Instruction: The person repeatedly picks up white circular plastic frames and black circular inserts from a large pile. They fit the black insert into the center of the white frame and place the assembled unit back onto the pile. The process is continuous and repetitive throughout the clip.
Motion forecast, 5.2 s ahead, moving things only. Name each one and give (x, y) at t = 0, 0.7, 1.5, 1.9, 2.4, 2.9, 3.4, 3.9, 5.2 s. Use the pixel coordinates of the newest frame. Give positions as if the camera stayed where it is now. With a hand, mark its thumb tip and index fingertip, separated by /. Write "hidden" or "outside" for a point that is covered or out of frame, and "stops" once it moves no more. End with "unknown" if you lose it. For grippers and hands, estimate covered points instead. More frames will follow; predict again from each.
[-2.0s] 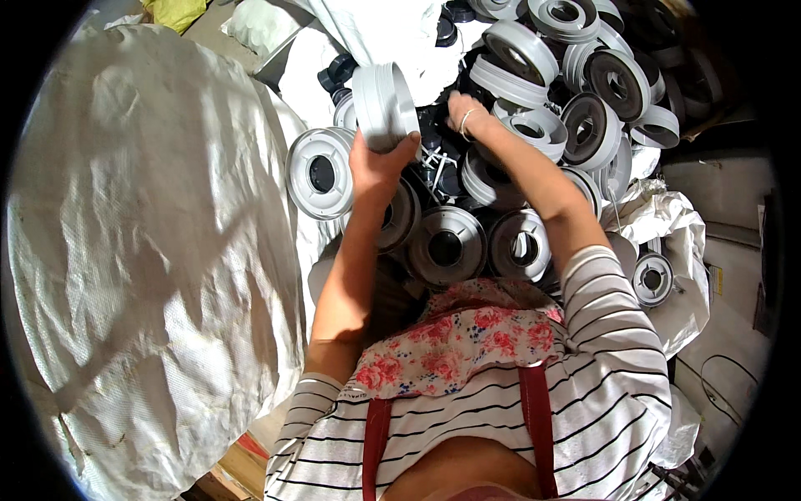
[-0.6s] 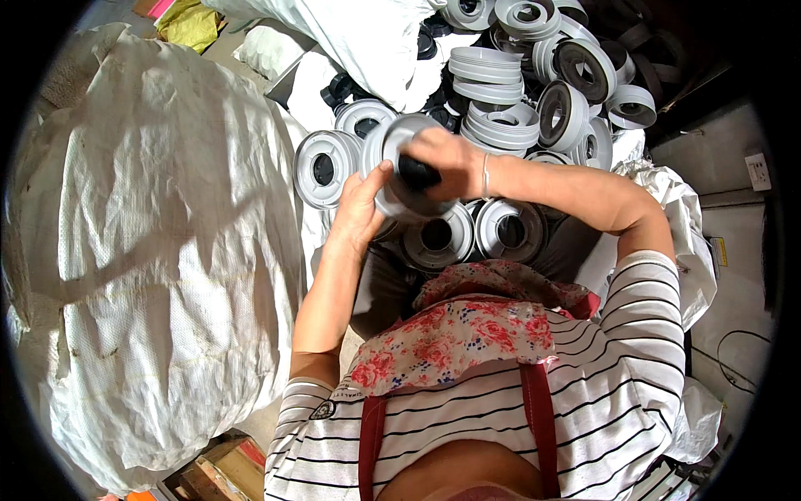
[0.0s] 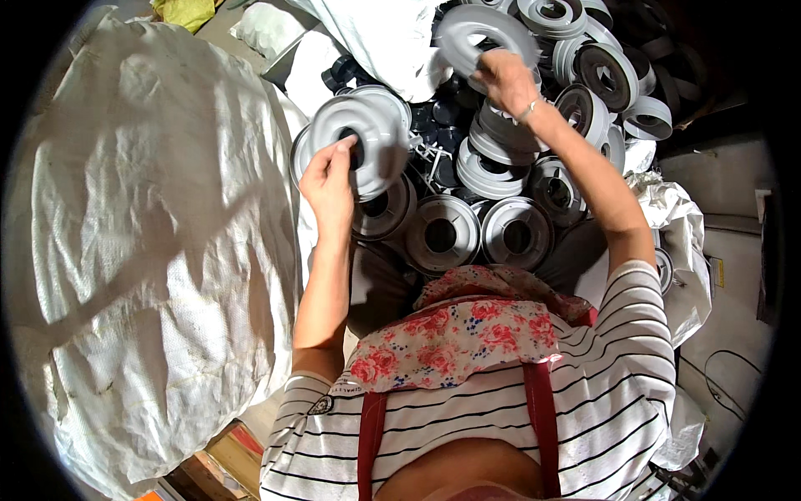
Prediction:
light grey plastic ring frame: (359, 144) (387, 121) stops
light grey plastic ring frame: (486, 44) (294, 112) (310, 128) (438, 158) (443, 173) (448, 198) (431, 216) stops
light grey plastic ring frame: (506, 71) (506, 71) (506, 71) (506, 71) (506, 71) (506, 71) (510, 75) (391, 103) (455, 159)
black round insert: (352, 149) (362, 135) hidden hidden hidden hidden hidden hidden hidden
black round insert: hidden hidden (386, 88) (438, 145) (443, 157) (442, 189) (420, 213) (424, 218) (424, 218)
left hand: (351, 146)/(346, 137) (268, 133)/(274, 128) (340, 159)/(307, 140) (422, 161)/(429, 155) (431, 175)/(431, 165) (419, 174)/(431, 175) (441, 239)/(434, 206) (408, 118)/(395, 109) (431, 152)/(439, 162)
right hand: (477, 76)/(483, 69) (431, 98)/(426, 87) (376, 93)/(390, 82) (445, 172)/(434, 117) (445, 183)/(439, 141) (462, 211)/(431, 183) (489, 99)/(494, 84) (448, 98)/(451, 94) (481, 182)/(453, 137)

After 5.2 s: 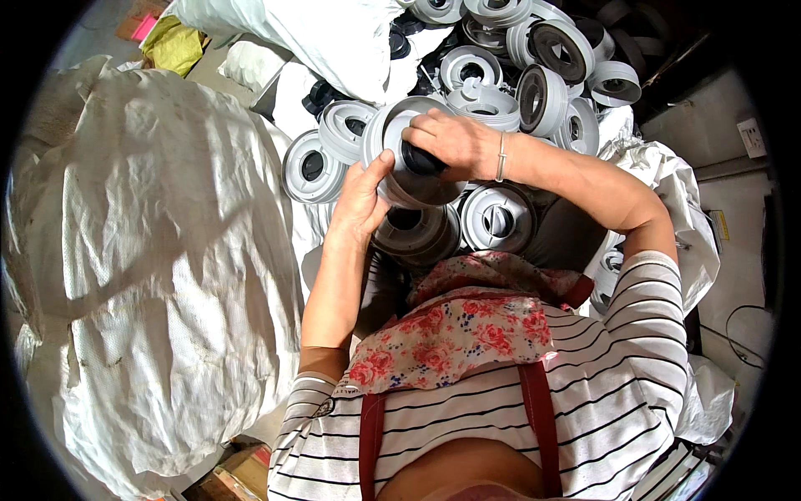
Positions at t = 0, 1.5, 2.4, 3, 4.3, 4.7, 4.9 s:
light grey plastic ring frame: (413, 152) (425, 225) stops
light grey plastic ring frame: (484, 106) (397, 93) (374, 105) (404, 141) (311, 142) stops
light grey plastic ring frame: hidden hidden hidden hidden (375, 105) (361, 111) (358, 107)
black round insert: (423, 154) (427, 225) stops
black round insert: hidden hidden (397, 97) (411, 147) (298, 147) stops
left hand: (385, 148)/(396, 157) (372, 100)/(384, 103) (362, 112)/(372, 115) (372, 141)/(388, 138) (369, 102)/(378, 103) (370, 113)/(366, 113) (375, 114)/(367, 112)
right hand: (443, 170)/(407, 133) (421, 118)/(419, 91) (409, 110)/(416, 104) (423, 150)/(391, 129) (424, 91)/(425, 83) (426, 139)/(429, 136) (426, 107)/(437, 106)

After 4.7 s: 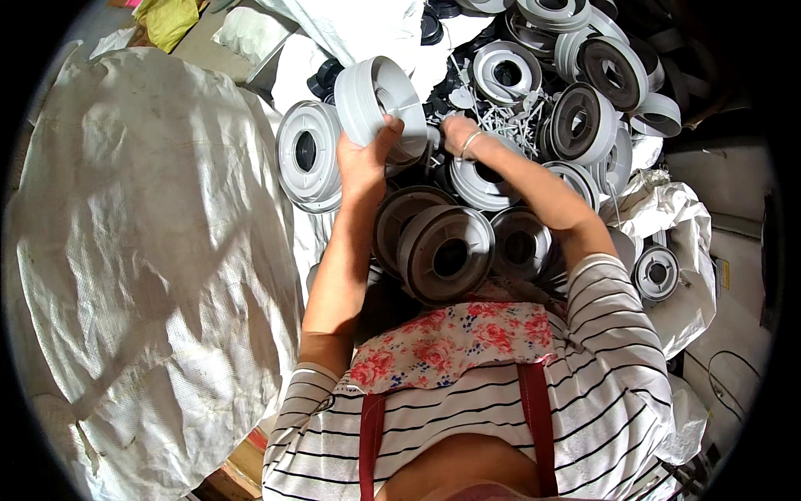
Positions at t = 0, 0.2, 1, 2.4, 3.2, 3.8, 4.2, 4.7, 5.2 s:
light grey plastic ring frame: (379, 110) (376, 107) (438, 158) (299, 150) (299, 159) stops
light grey plastic ring frame: (486, 178) (486, 178) hidden (487, 140) (411, 128) (443, 133) (453, 176) (398, 159) (272, 153)
light grey plastic ring frame: (553, 10) (553, 10) (553, 10) (553, 10) (553, 10) (553, 10) (553, 10) (553, 10) (509, 61)
black round insert: hidden hidden (449, 148) hidden (277, 163) (277, 163) (277, 163) (277, 163) hidden
black round insert: hidden hidden hidden hidden hidden (461, 131) (465, 184) (430, 166) (253, 159)
left hand: (395, 122)/(388, 118) (401, 124)/(390, 119) (430, 180)/(432, 155) (338, 155)/(300, 129) (414, 132)/(412, 128) (429, 145)/(445, 131) (426, 186)/(438, 164) (436, 217)/(411, 183) (308, 173)/(254, 148)
right hand: (445, 140)/(448, 136) (452, 108)/(464, 108) (461, 193)/(455, 122) (471, 174)/(478, 143) (425, 38)/(430, 42) (466, 152)/(456, 105) (488, 199)/(444, 163) (422, 186)/(424, 142) (513, 81)/(511, 70)

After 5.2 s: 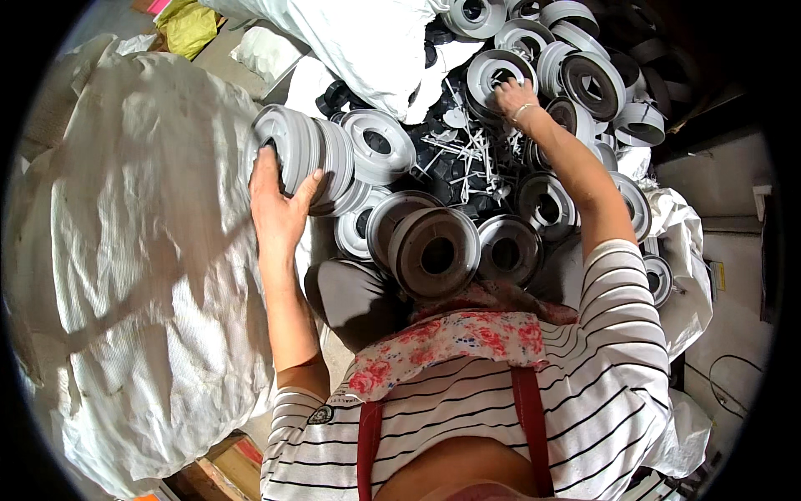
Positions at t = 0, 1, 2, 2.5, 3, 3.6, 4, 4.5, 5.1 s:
light grey plastic ring frame: (376, 145) (376, 145) (376, 145) (376, 145) (376, 145) (376, 145) (368, 136) (413, 134) hidden
light grey plastic ring frame: (335, 167) (335, 167) (335, 167) (335, 167) (335, 167) (336, 158) (336, 152) (366, 135) hidden
light grey plastic ring frame: (315, 160) (315, 160) (315, 160) (315, 160) (315, 160) (318, 159) (320, 158) (344, 135) hidden
light grey plastic ring frame: (285, 150) (287, 188) (287, 188) (287, 188) (287, 188) (296, 177) (302, 170) (316, 147) hidden
light grey plastic ring frame: (501, 83) (381, 114) (451, 158) (444, 183) (427, 193) (265, 248) (262, 194) (255, 178) hidden
black round insert: (269, 153) (284, 192) (284, 192) (284, 192) (284, 192) hidden hidden hidden hidden
black round insert: hidden hidden (455, 146) (452, 165) (451, 167) (256, 207) (267, 180) (261, 148) hidden
left hand: (315, 170)/(270, 145) (389, 142)/(397, 138) (430, 168)/(439, 162) (440, 196)/(442, 181) (452, 222)/(433, 188) (350, 246)/(272, 218) (318, 213)/(270, 189) (331, 216)/(271, 173) unknown
right hand: (506, 102)/(505, 92) (447, 53)/(450, 38) (454, 177)/(448, 115) (446, 191)/(456, 142) (452, 181)/(461, 188) (403, 181)/(403, 149) (374, 177)/(377, 144) (413, 173)/(418, 136) unknown

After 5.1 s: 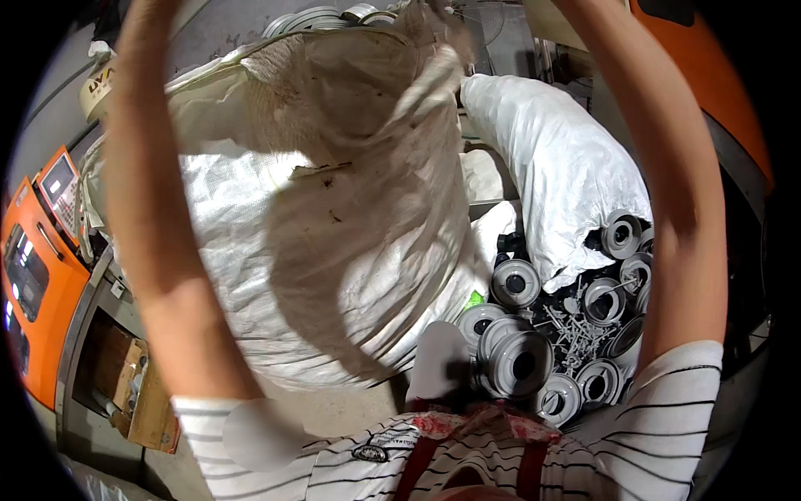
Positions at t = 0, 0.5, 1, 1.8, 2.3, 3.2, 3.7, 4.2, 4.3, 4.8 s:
light grey plastic ring frame: (498, 341) (498, 341) (498, 341) (509, 331) (519, 361) (538, 295) (647, 258) hidden hidden hidden
light grey plastic ring frame: (519, 363) (519, 363) (519, 363) (540, 330) (554, 363) (566, 299) (666, 308) hidden hidden hidden
black round insert: (523, 364) (523, 364) (523, 364) (542, 329) (560, 362) (569, 298) hidden hidden hidden hidden
large white woven bulk bag: (319, 207) (294, 215) (334, 257) (334, 257) (334, 257) (334, 257) (334, 257) (334, 257) (334, 257) (309, 210)
right hand: outside (432, 47)/(451, 19) (554, 240)/(565, 239) (553, 331)/(545, 335) (563, 367)/(553, 369) (572, 306)/(566, 305) (655, 329)/(650, 303) outside outside outside

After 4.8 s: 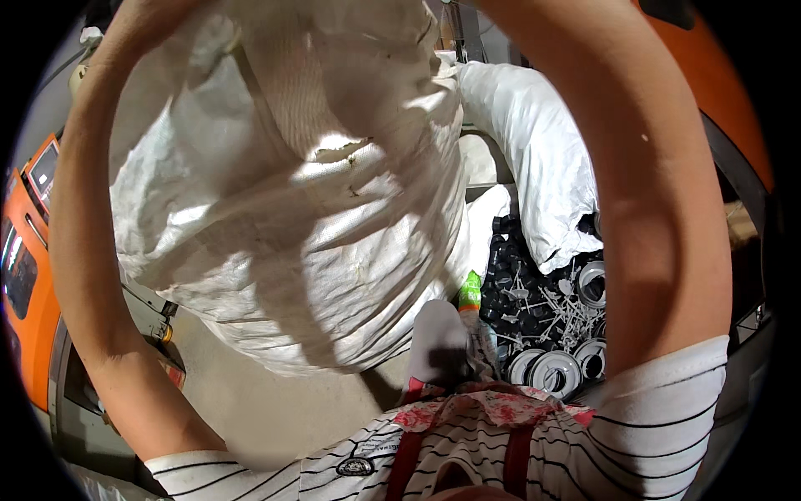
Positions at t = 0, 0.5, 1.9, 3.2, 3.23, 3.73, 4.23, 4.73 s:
light grey plastic ring frame: hidden hidden (497, 303) (526, 274) (526, 276) (525, 292) (526, 275) (523, 282)
black round insert: hidden hidden hidden (528, 277) (528, 278) (527, 295) (534, 281) (528, 284)
large white woven bulk bag: (294, 182) (368, 181) stops
left hand: outside (477, 211)/(486, 183) (488, 329)/(499, 310) (515, 268)/(520, 276) (515, 268)/(520, 277) (514, 275)/(520, 286) (523, 284)/(526, 282) (516, 286)/(519, 285)
right hand: outside (654, 266)/(654, 258) (569, 326)/(576, 323) (522, 289)/(533, 267) (522, 290)/(532, 267) (527, 315)/(524, 283) (523, 285)/(535, 281) (518, 292)/(530, 286)

